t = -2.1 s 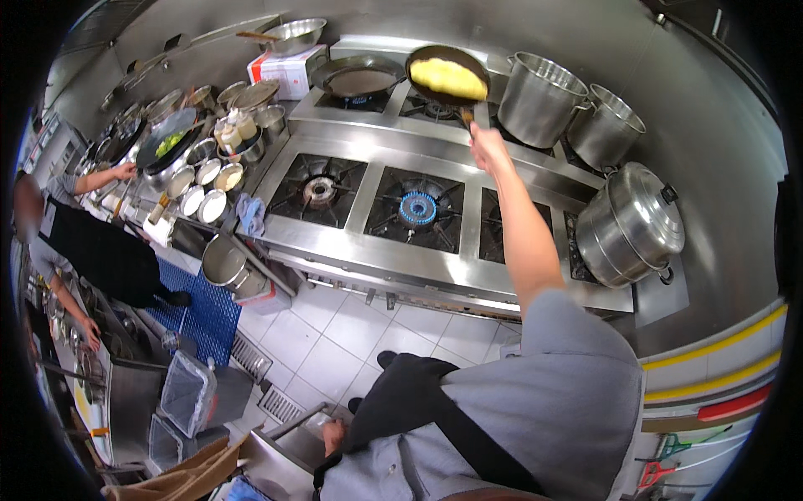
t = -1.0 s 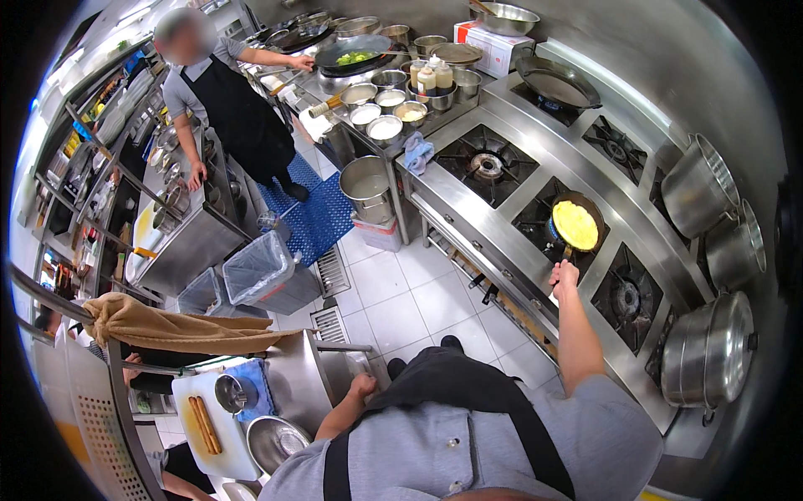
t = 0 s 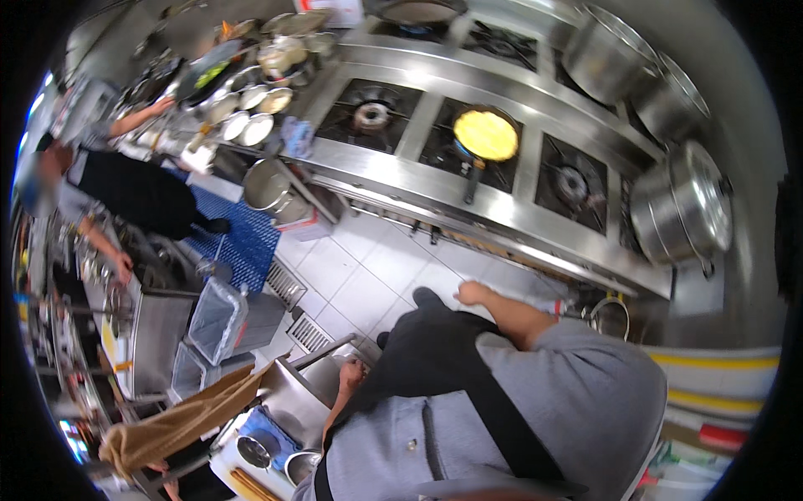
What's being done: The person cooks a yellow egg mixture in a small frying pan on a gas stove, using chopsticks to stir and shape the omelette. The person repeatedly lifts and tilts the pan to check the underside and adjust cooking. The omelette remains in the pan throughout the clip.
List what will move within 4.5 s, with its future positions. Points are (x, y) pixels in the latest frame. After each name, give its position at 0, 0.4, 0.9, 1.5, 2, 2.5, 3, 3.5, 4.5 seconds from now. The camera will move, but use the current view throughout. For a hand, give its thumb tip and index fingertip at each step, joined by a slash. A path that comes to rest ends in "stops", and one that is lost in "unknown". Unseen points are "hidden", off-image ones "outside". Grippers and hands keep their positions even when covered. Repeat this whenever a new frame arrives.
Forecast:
left hand: (361, 360)/(363, 364) (355, 357)/(357, 360) (351, 349)/(354, 353) (354, 358)/(355, 361) (361, 342)/(361, 346) (409, 231)/(422, 238) (467, 181)/(472, 191) (449, 175)/(449, 187) (466, 180)/(469, 193)
right hand: (453, 296)/(465, 298) (457, 270)/(463, 281) (470, 180)/(464, 188) (495, 189)/(476, 202) (477, 247)/(472, 263) (490, 261)/(491, 274) (593, 366)/(594, 371) (599, 356)/(596, 361) (600, 314)/(599, 320)

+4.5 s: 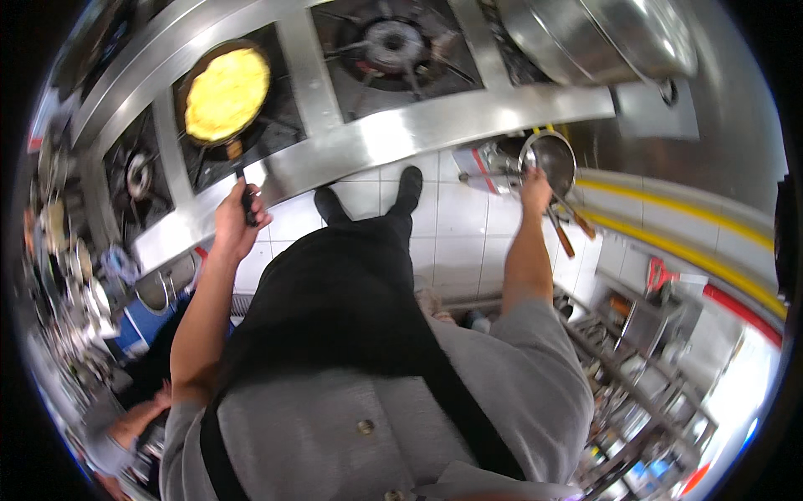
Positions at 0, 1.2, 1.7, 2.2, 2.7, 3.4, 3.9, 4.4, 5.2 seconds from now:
long wooden chopsticks: (533, 169) (225, 114) (200, 159) (230, 145) (253, 146) (244, 109) (215, 124) (247, 104) (625, 226)
left hand: (242, 179)/(256, 190) (265, 189)/(279, 201) (262, 189)/(275, 203) (261, 188)/(275, 200) (262, 189)/(275, 203) (260, 189)/(273, 202) (259, 189)/(272, 202) (257, 189)/(270, 201) (263, 168)/(278, 177)
right hand: (532, 167)/(535, 170) (212, 113)/(216, 112) (191, 157)/(194, 155) (220, 143)/(226, 140) (236, 138)/(243, 135) (228, 105)/(235, 99) (205, 126)/(208, 117) (241, 108)/(240, 99) (647, 257)/(639, 247)

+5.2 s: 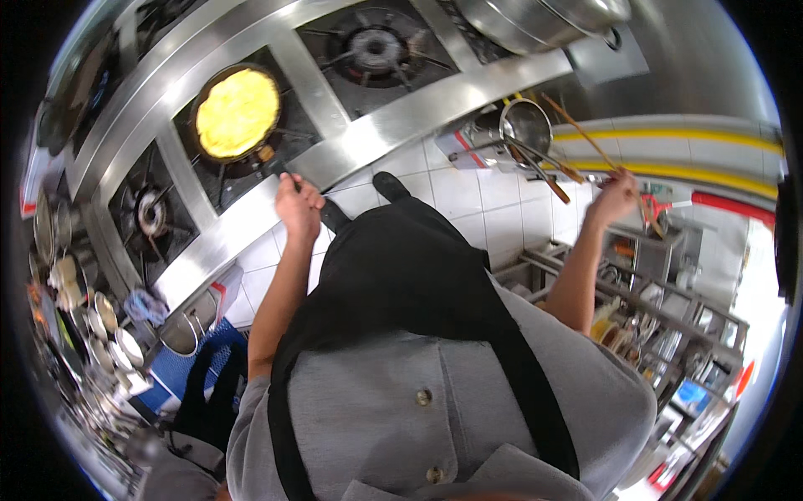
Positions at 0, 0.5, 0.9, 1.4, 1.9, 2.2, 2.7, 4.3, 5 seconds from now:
small frying pan with yellow omelette: (237, 113) (238, 113) (234, 119) (223, 141) (212, 159) (209, 175) (254, 166) (276, 222) outside
long wooden chopsticks: (602, 155) (517, 154) hidden hidden hidden hidden hidden hidden hidden
black stove gas knob: hidden hidden (308, 211) (298, 200) (302, 199) hidden hidden (316, 228) hidden
left hand: (284, 174)/(299, 180) (297, 204)/(309, 200) (321, 247)/(333, 236) (278, 204)/(282, 194) (284, 196)/(288, 194) (283, 213)/(295, 206) (400, 417)/(391, 406) outside outside
right hand: (628, 175)/(619, 170) (540, 164)/(528, 163) (374, 149)/(377, 167) (294, 163)/(302, 184) (293, 163)/(299, 183) (282, 159)/(289, 181) (267, 159)/(273, 176) (260, 132)/(277, 136) (202, 358)/(206, 354)

